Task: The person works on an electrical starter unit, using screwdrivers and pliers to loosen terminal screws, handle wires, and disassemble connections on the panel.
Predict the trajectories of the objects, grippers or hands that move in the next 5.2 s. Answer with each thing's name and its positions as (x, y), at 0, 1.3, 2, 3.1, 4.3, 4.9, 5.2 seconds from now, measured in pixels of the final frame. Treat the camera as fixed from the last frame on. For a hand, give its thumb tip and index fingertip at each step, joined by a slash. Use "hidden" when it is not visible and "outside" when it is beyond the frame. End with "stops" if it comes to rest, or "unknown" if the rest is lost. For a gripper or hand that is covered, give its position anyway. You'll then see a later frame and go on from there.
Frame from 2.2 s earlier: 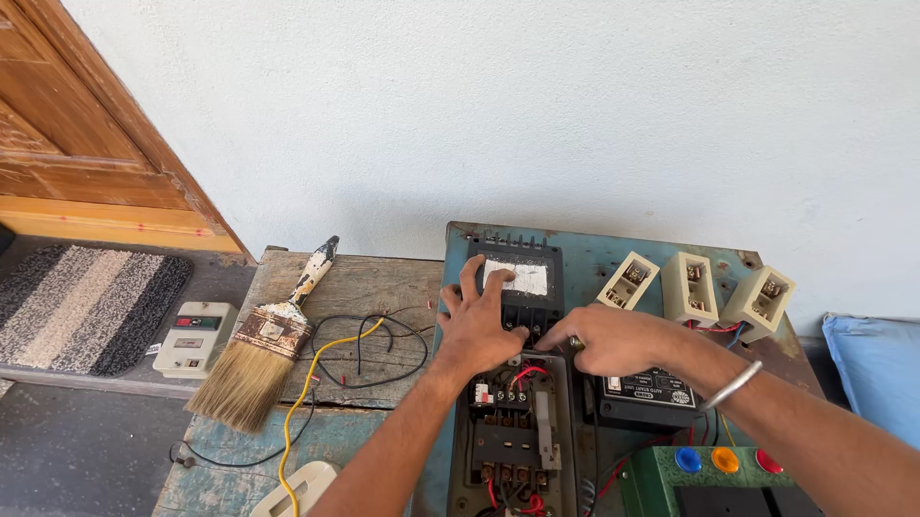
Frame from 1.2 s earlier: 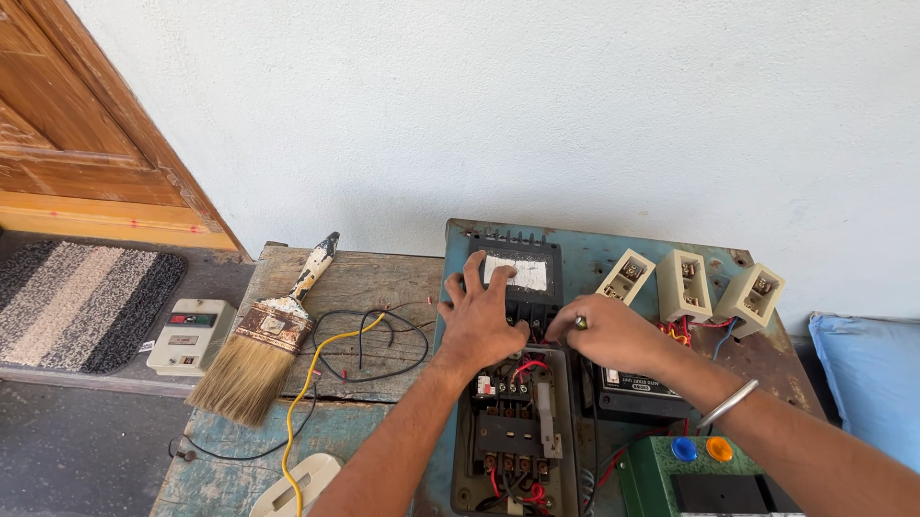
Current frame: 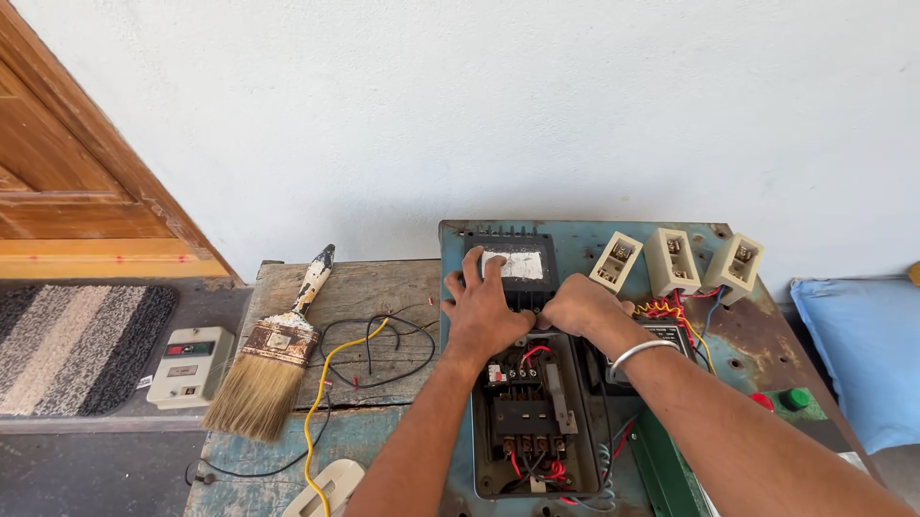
pink-handled pliers: hidden hidden outside (824, 413) (615, 252) (581, 265) (581, 272)
left hand: (530, 327)/(499, 262) (518, 328)/(503, 266) (524, 313)/(502, 260) (636, 309)/(621, 280) (532, 278)/(514, 256) (515, 291)/(491, 255) (517, 291)/(493, 253)
right hand: (537, 327)/(569, 323) (546, 324)/(558, 317) outside (881, 408)/(869, 373) (602, 197)/(565, 192) (599, 211)/(566, 198) (594, 230)/(556, 222)

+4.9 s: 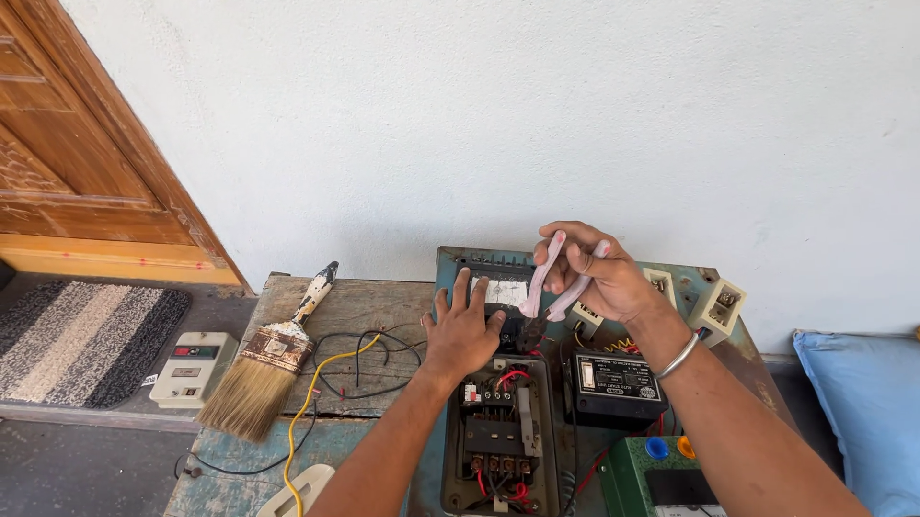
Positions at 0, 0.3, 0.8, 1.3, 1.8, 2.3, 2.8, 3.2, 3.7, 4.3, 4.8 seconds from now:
pink-handled pliers: (548, 296) (545, 302) (539, 308) (535, 297) (533, 311) (537, 314) (585, 281) (655, 288) outside outside hidden
left hand: (500, 316)/(482, 280) (502, 316)/(483, 279) (502, 318)/(484, 279) (502, 317)/(485, 280) (504, 317)/(485, 278) (503, 332)/(485, 280) (502, 339)/(492, 286) (503, 338)/(491, 286) stops
right hand: (574, 248)/(545, 234) (567, 264)/(534, 254) (560, 283)/(540, 293) (535, 241)/(528, 246) (520, 298)/(522, 289) (523, 296)/(526, 285) (633, 225)/(594, 232) (748, 221)/(694, 219) outside outside outside/(742, 487)

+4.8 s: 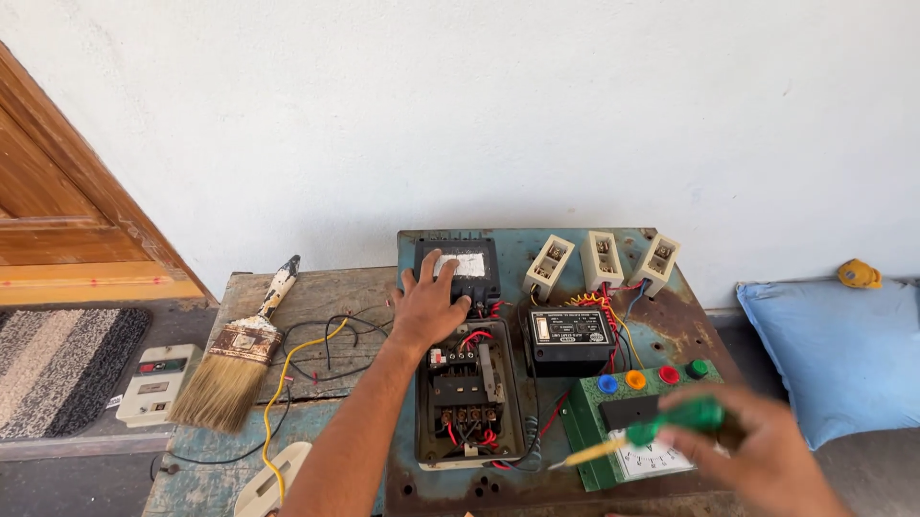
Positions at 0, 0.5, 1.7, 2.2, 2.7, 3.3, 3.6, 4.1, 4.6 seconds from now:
green-handled screwdriver: (640, 434) (514, 244) (500, 242) (490, 242) (485, 245) (483, 233) (485, 245) (494, 256) (481, 246)
left hand: (466, 304)/(454, 262) (464, 307)/(454, 265) (465, 310)/(455, 268) (476, 294)/(470, 270) (503, 264)/(505, 254) (500, 252)/(500, 247) (492, 248)/(500, 247) (503, 249)/(503, 248) (489, 251)/(500, 259)
right hand: (675, 443)/(674, 409) (524, 219)/(522, 207) (503, 222)/(504, 211) (475, 228)/(507, 224) (492, 224)/(476, 201) (464, 208)/(511, 218) (489, 222)/(479, 218) (477, 209)/(521, 222) (489, 224)/(471, 220)

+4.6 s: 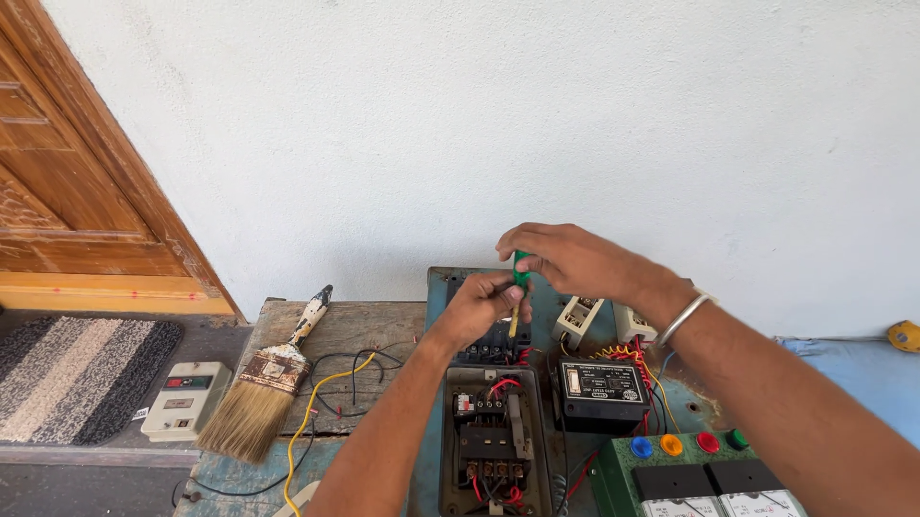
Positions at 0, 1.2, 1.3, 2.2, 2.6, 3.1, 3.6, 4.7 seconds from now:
green-handled screwdriver: (517, 287) (513, 293) (506, 313) (517, 296) (598, 383) outside hidden outside
left hand: (522, 289)/(532, 298) (511, 308)/(513, 301) (500, 318)/(499, 300) (490, 326)/(501, 303) (492, 324)/(497, 303) (491, 336)/(490, 331) (485, 354)/(487, 349) (524, 334)/(511, 337)
right hand: (525, 264)/(508, 258) (518, 200)/(522, 247) (511, 210)/(503, 257) (533, 226)/(525, 261) (531, 231)/(506, 277) (843, 507)/outside (726, 489)/(727, 507) (710, 493)/(719, 507)

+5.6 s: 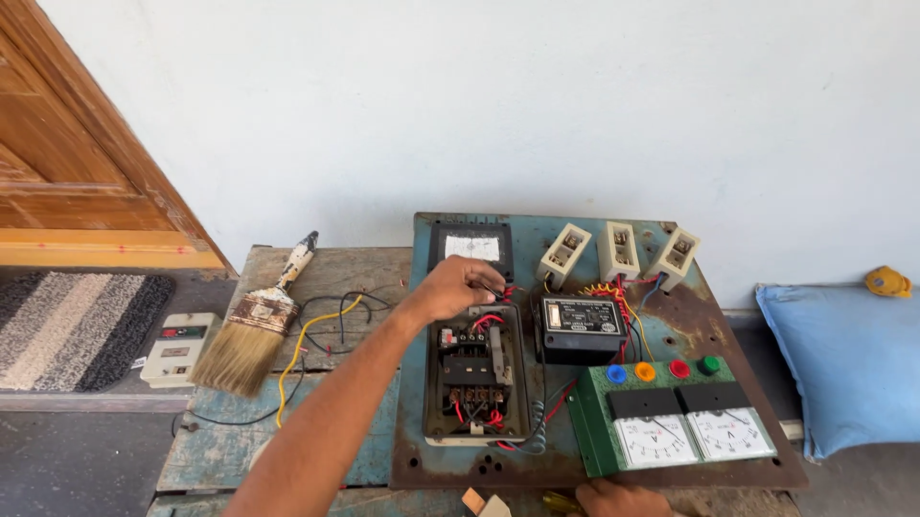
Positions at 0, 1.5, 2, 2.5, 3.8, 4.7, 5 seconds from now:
small yellow tester screwdriver: (563, 503) (505, 302) (500, 298) (492, 300) (479, 265) stops
left hand: (491, 298)/(503, 284) (469, 292)/(472, 292) (472, 295)/(468, 298) stops
right hand: (574, 508)/(584, 495) (510, 313)/(521, 299) (511, 309)/(518, 295) (516, 318)/(508, 305) (481, 264)/(480, 254) (463, 253)/(473, 242) (464, 258)/(479, 245)

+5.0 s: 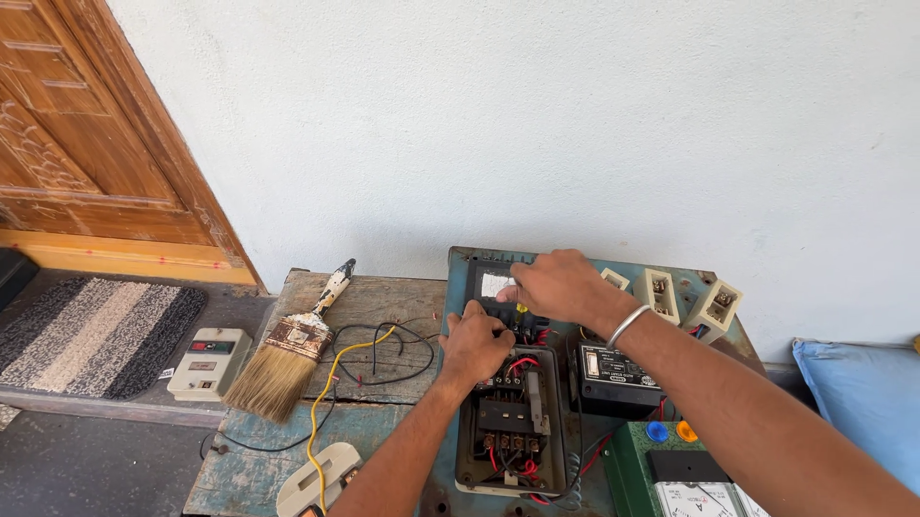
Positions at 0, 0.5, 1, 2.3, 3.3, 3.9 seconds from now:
small yellow tester screwdriver: (520, 307) (522, 311) (551, 348) (537, 347) (542, 338) (546, 335)
left hand: (510, 339)/(504, 341) (508, 339)/(504, 341) (510, 341)/(503, 341) (512, 340)/(507, 349) (509, 337)/(499, 362) (506, 335)/(456, 291)
right hand: (508, 297)/(523, 284) (510, 302)/(523, 296) (557, 360)/(556, 343) (536, 359)/(552, 358) (548, 344)/(553, 333) (550, 347)/(556, 334)

